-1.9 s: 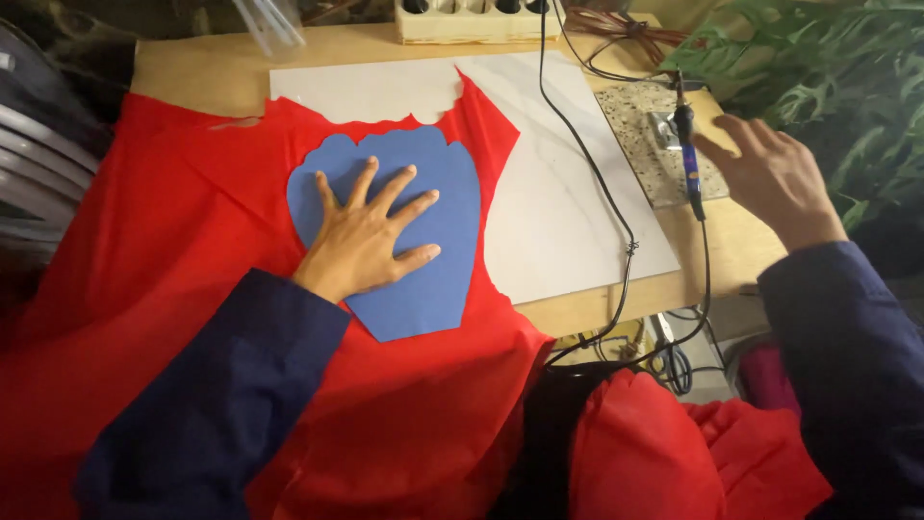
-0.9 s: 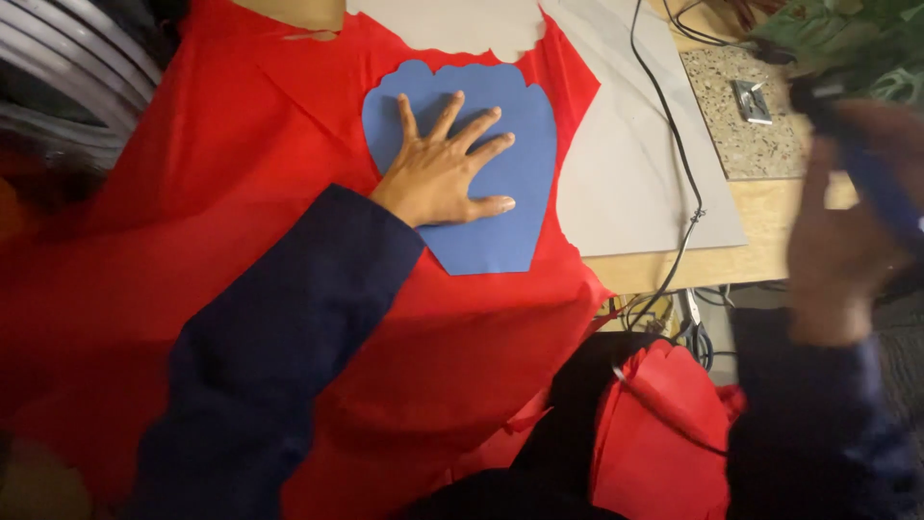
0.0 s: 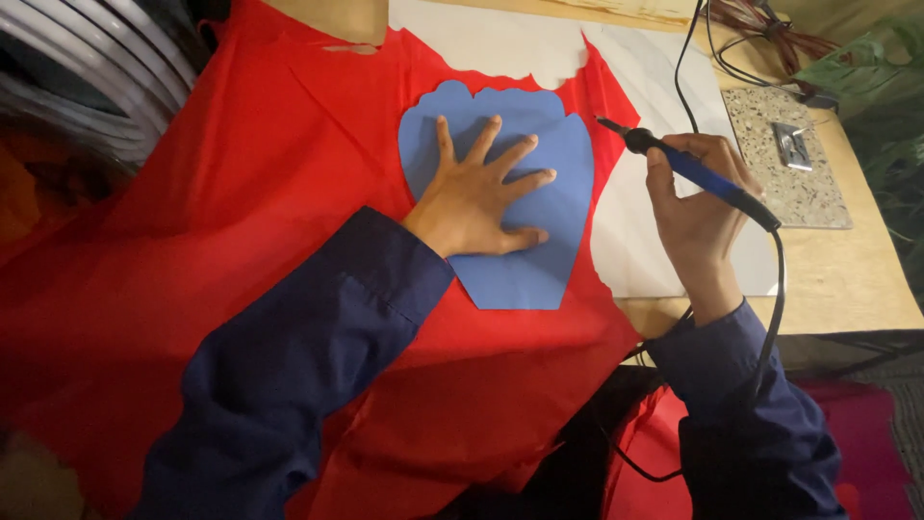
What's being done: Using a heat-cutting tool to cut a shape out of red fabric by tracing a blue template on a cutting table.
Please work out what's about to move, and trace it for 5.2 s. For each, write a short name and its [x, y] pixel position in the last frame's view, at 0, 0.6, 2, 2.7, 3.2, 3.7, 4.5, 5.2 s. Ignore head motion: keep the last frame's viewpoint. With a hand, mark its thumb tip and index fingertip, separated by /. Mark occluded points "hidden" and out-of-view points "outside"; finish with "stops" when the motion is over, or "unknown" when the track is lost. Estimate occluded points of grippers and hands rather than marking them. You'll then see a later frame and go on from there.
blue and black soldering iron: [690, 169] [684, 168] [668, 192] [652, 224] [639, 256] [623, 283] [601, 325] [591, 364]
right hand: [656, 145]/[668, 145] [650, 146]/[663, 146] [644, 167]/[656, 169] [632, 194]/[644, 198] [625, 219]/[638, 223] [614, 244]/[629, 248] [603, 283]/[612, 284] [592, 320]/[607, 318]

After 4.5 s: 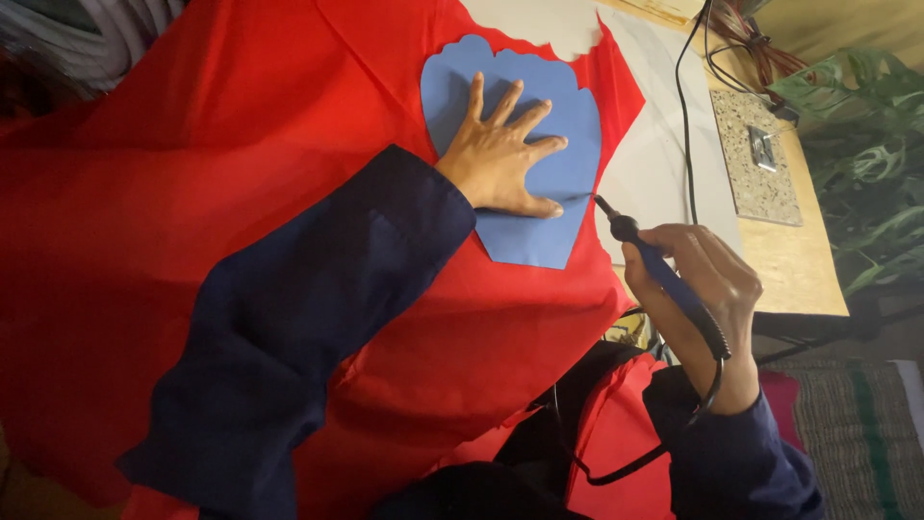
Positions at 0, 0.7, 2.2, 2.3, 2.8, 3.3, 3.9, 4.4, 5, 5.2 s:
blue and black soldering iron: [660, 269] [656, 300] [727, 292] [727, 247] [694, 217] [687, 214] [665, 251] [651, 289] [653, 318] [651, 328]
right hand: [633, 243]/[642, 244] [625, 276]/[640, 274] [683, 248]/[698, 253] [692, 218]/[704, 217] [668, 187]/[676, 188] [660, 184]/[669, 186] [640, 218]/[649, 226] [623, 260]/[634, 260] [622, 283]/[635, 286] [623, 289]/[631, 297]

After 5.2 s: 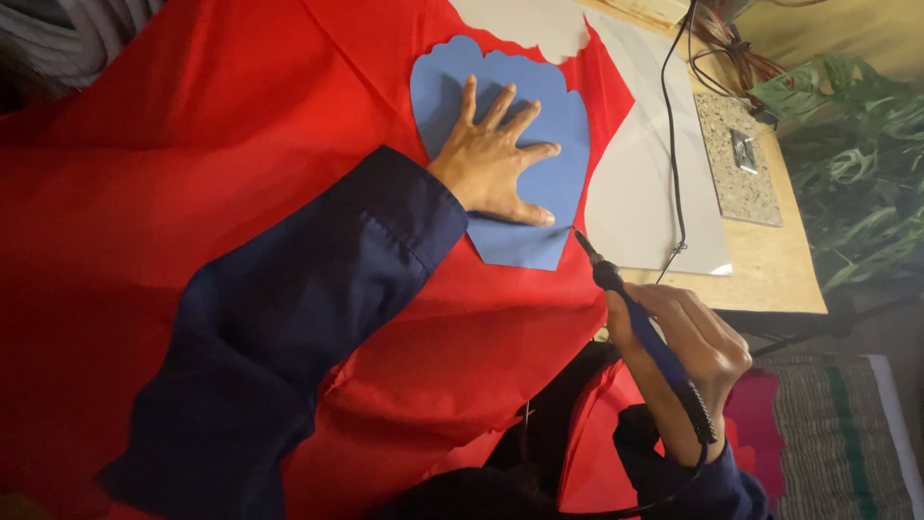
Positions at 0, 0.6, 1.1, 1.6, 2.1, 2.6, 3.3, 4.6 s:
blue and black soldering iron: [642, 326] [641, 352] [641, 368] [638, 383] [778, 351] [887, 195] [745, 34] [723, 54]
left hand: [551, 221]/[558, 148] [550, 222]/[558, 148] [550, 221]/[557, 148] [549, 221]/[557, 147] [554, 216]/[562, 143] [576, 166]/[581, 116] [584, 164]/[586, 113] [586, 168]/[589, 119]
right hand: [615, 289]/[622, 297] [607, 309]/[618, 316] [607, 324]/[617, 333] [602, 338]/[612, 349] [732, 329]/[780, 310] [871, 195]/[878, 166] [726, 11]/[721, 24] [707, 32]/[699, 50]

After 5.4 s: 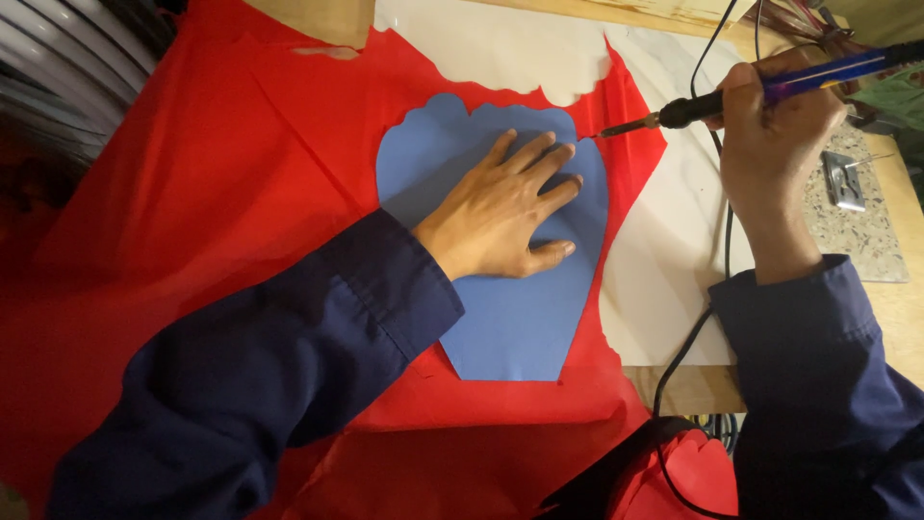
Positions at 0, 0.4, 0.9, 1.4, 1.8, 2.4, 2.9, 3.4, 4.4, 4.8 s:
blue and black soldering iron: [762, 91] [755, 118] [737, 155] [734, 189] [739, 199] [743, 215] [744, 238] [756, 239] [745, 116] [751, 112]
right hand: [741, 68]/[734, 88] [729, 91]/[727, 104] [701, 128]/[711, 136] [680, 155]/[703, 168] [677, 164]/[697, 177] [676, 181]/[701, 189] [673, 204]/[696, 207] [685, 213]/[712, 217] [712, 87]/[713, 102] [720, 83]/[720, 99]

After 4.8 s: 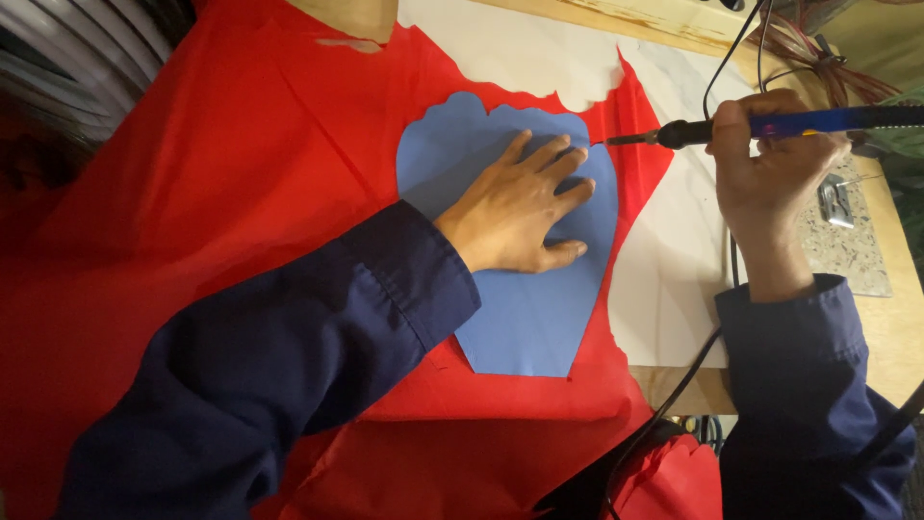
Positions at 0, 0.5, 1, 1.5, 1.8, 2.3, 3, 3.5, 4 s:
blue and black soldering iron: [758, 127] [763, 132] [753, 170] [755, 194] [759, 202] [761, 217] [745, 152] [738, 150] [734, 155]
right hand: [730, 98]/[729, 113] [736, 105]/[741, 122] [714, 137]/[724, 150] [699, 159]/[719, 178] [700, 168]/[721, 185] [698, 186]/[717, 203] [707, 124]/[711, 142] [702, 119]/[711, 138] [694, 125]/[706, 140]

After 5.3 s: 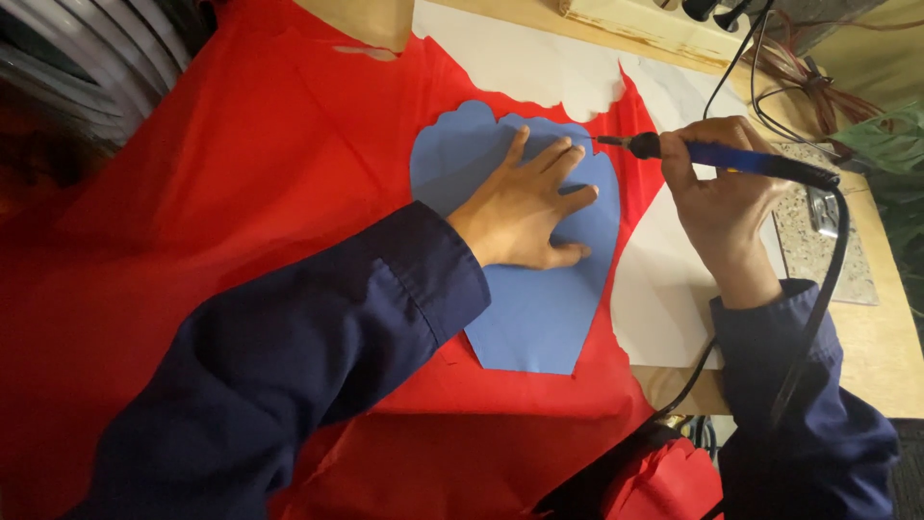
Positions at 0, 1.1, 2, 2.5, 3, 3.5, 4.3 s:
blue and black soldering iron: [713, 153] [701, 125] [686, 118] [677, 116] [671, 112] [661, 104] [645, 103]
left hand: [584, 252]/[588, 198] [584, 254]/[589, 197] [586, 253]/[590, 193] [587, 251]/[592, 191] [589, 251]/[593, 190] [589, 251]/[571, 182] [590, 249]/[573, 177]
right hand: [671, 128]/[685, 138] [655, 104]/[671, 118] [638, 97]/[655, 115] [631, 94]/[644, 116] [616, 89]/[637, 109] [611, 83]/[629, 101] [597, 84]/[610, 101]

